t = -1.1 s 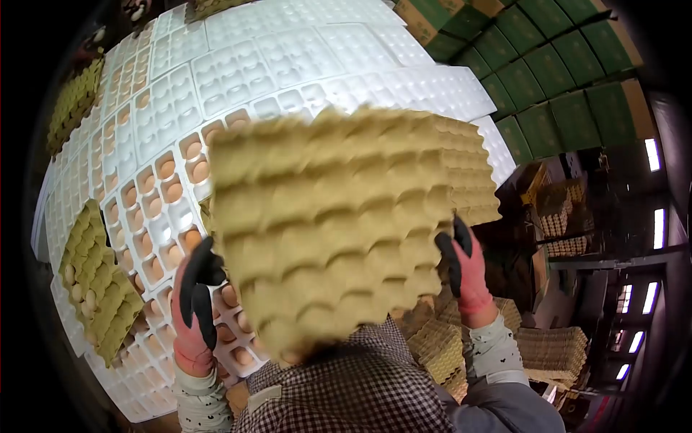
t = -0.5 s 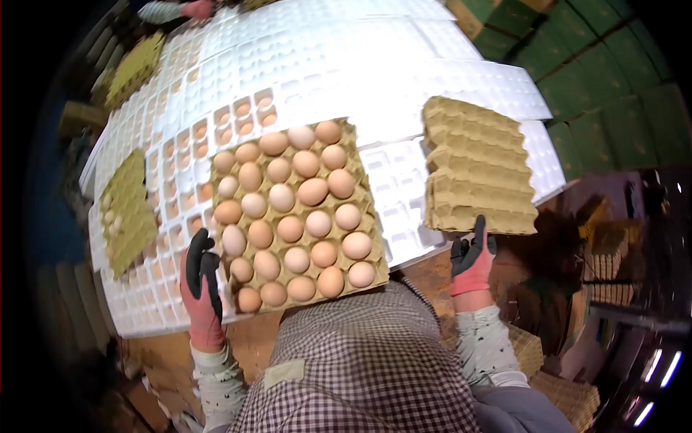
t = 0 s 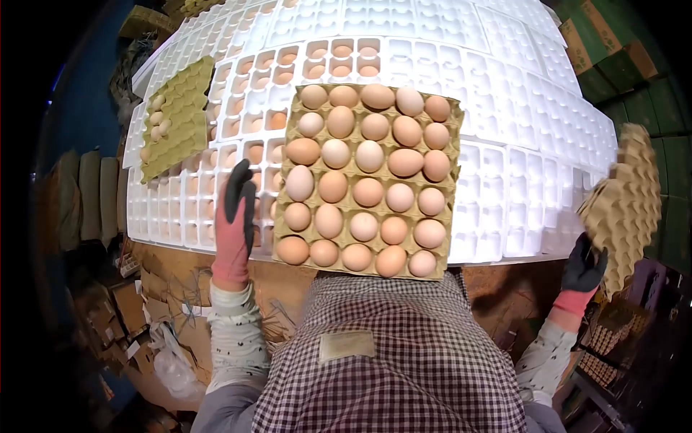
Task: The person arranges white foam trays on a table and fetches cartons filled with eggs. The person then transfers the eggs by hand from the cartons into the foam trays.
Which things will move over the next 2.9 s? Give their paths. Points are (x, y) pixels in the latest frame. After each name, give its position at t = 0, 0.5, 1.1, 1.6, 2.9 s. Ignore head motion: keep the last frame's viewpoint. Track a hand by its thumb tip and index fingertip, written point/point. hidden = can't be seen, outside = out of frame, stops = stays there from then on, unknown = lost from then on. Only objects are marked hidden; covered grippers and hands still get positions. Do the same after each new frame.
empty cardboard egg trays: (627, 206) (601, 216) stops
cardboard tray full of eggs: (368, 180) (369, 182) (510, 183) (512, 170) (512, 170)
brown egg: (292, 250) (290, 255) (480, 252) (470, 252) (279, 76)
pale brown egg: (423, 263) (429, 270) (556, 253) (564, 262) (322, 86)
left hand: (243, 188)/(247, 164) (287, 188)/(292, 163) (470, 225)/(469, 185) (487, 272)/(495, 237) (274, 92)/(270, 74)
right hand: (599, 250)/(592, 235) (441, 201)/(461, 173) (569, 219)/(574, 199) (554, 276)/(565, 242) (328, 97)/(335, 73)

